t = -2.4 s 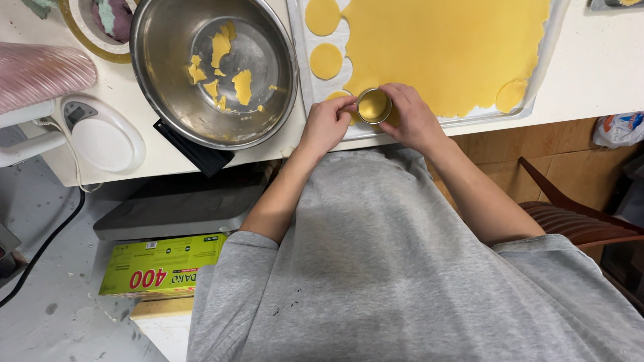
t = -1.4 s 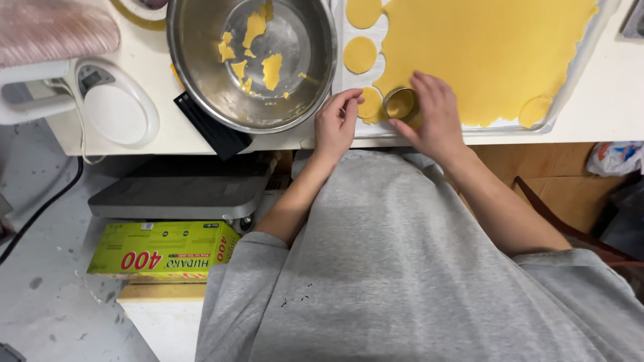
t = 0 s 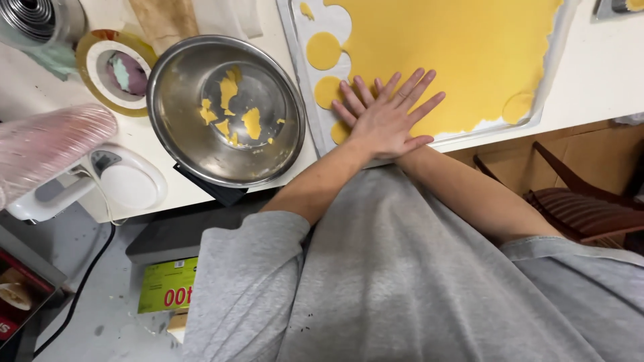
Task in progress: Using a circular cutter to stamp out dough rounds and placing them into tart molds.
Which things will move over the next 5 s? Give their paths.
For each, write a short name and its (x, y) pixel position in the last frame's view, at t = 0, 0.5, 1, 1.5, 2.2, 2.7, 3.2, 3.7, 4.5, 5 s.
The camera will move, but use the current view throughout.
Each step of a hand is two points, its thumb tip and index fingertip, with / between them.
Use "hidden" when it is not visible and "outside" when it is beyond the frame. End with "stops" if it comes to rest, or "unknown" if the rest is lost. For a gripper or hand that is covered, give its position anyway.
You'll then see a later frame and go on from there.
round metal dough cutter: hidden hidden hidden hidden (373, 144) (385, 141) (386, 136) (391, 138) (392, 106) (388, 105)
left hand: (433, 142)/(445, 95) (438, 135)/(443, 82) (436, 139)/(440, 89) (437, 139)/(444, 89) (366, 160)/(358, 132) (343, 156)/(317, 138) (347, 152)/(317, 131) (345, 158)/(319, 134) stops
right hand: (408, 93)/(380, 71) (345, 142)/(335, 104) (410, 118)/(376, 82) (342, 145)/(340, 103) (363, 146)/(363, 105) (382, 158)/(392, 124) (381, 154)/(392, 121) (385, 154)/(402, 120) (395, 125)/(390, 86) (395, 125)/(385, 86)

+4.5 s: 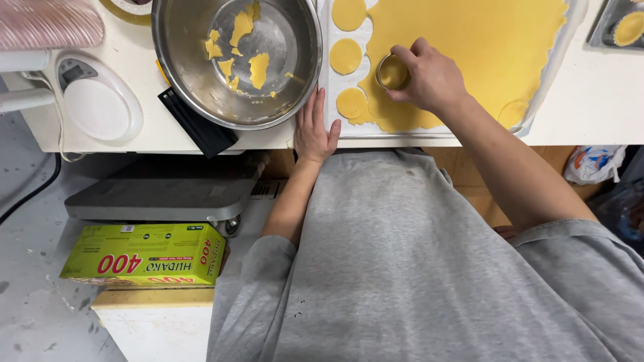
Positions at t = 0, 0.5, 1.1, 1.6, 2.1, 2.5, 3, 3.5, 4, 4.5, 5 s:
round metal dough cutter: (393, 72) (390, 71) (391, 65) hidden hidden hidden hidden (380, 76) stops
left hand: (339, 119)/(321, 89) (340, 118)/(321, 89) (330, 116)/(314, 90) (416, 50)/(415, 8) (428, 69)/(432, 12) (421, 71)/(425, 10) (389, 74)/(382, 33) (320, 121)/(306, 93) (319, 120)/(305, 89) stops
right hand: (392, 94)/(396, 52) (392, 94)/(391, 51) (396, 86)/(406, 30) (359, 67)/(353, 31) (350, 57)/(352, 21) (344, 61)/(348, 20) (349, 67)/(345, 22) (370, 86)/(390, 47) (362, 93)/(381, 60) (369, 91)/(390, 60) (372, 99)/(385, 59)

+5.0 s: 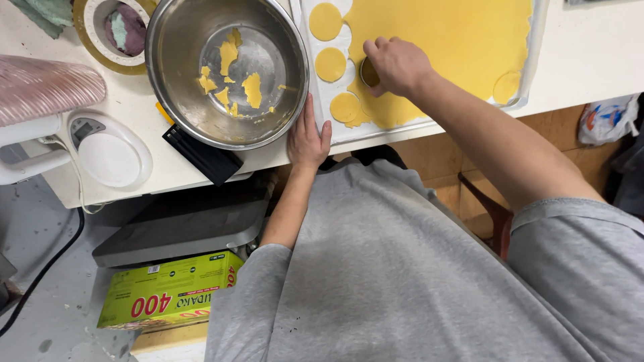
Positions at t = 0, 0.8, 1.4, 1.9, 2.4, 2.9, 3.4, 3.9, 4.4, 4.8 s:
round metal dough cutter: (374, 71) (421, 34) (386, 31) (384, 33) (383, 33) (381, 31) hidden hidden hidden hidden
left hand: (329, 121)/(308, 94) (329, 120)/(307, 95) (334, 121)/(310, 96) (334, 120)/(309, 95) (333, 120)/(309, 95) (332, 122)/(311, 98) (406, 41)/outside (426, 2)/outside outside (330, 124)/(314, 102)
right hand: (374, 94)/(380, 54) (412, 53)/(426, 8) (393, 54)/(379, 9) (393, 55)/(378, 10) (394, 53)/(374, 12) (390, 59)/(372, 4) (340, 49)/outside (329, 46)/outside (332, 37)/outside (334, 39)/outside

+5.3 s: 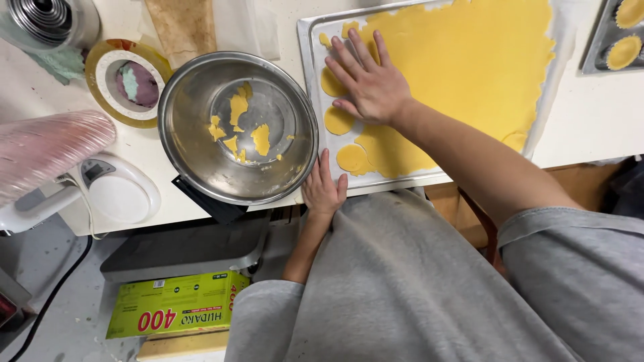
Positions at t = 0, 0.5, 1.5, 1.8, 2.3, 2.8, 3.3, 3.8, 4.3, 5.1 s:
round metal dough cutter: hidden (380, 91) (376, 91) (376, 91) (383, 92) (413, 71) (389, 57) stops
right hand: (334, 100)/(333, 52) (365, 102)/(382, 62) (360, 106)/(388, 80) (359, 110)/(391, 75) (374, 107)/(399, 72) (409, 94)/(423, 46) (398, 82)/(388, 33) (402, 83)/(391, 34) (402, 84)/(391, 35) (364, 62)/(350, 26)

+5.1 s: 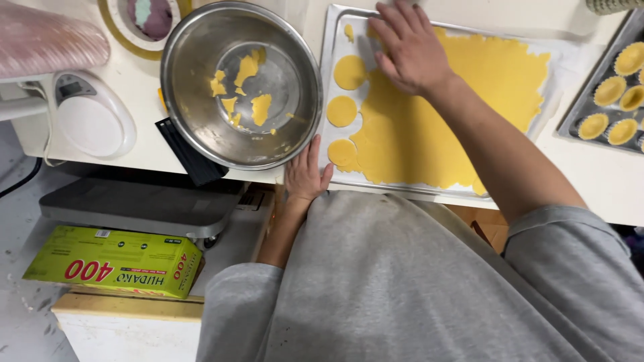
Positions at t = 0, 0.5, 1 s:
right hand: (379, 56)/(376, 18) (400, 51)/(405, 19) (366, 62)/(376, 16)

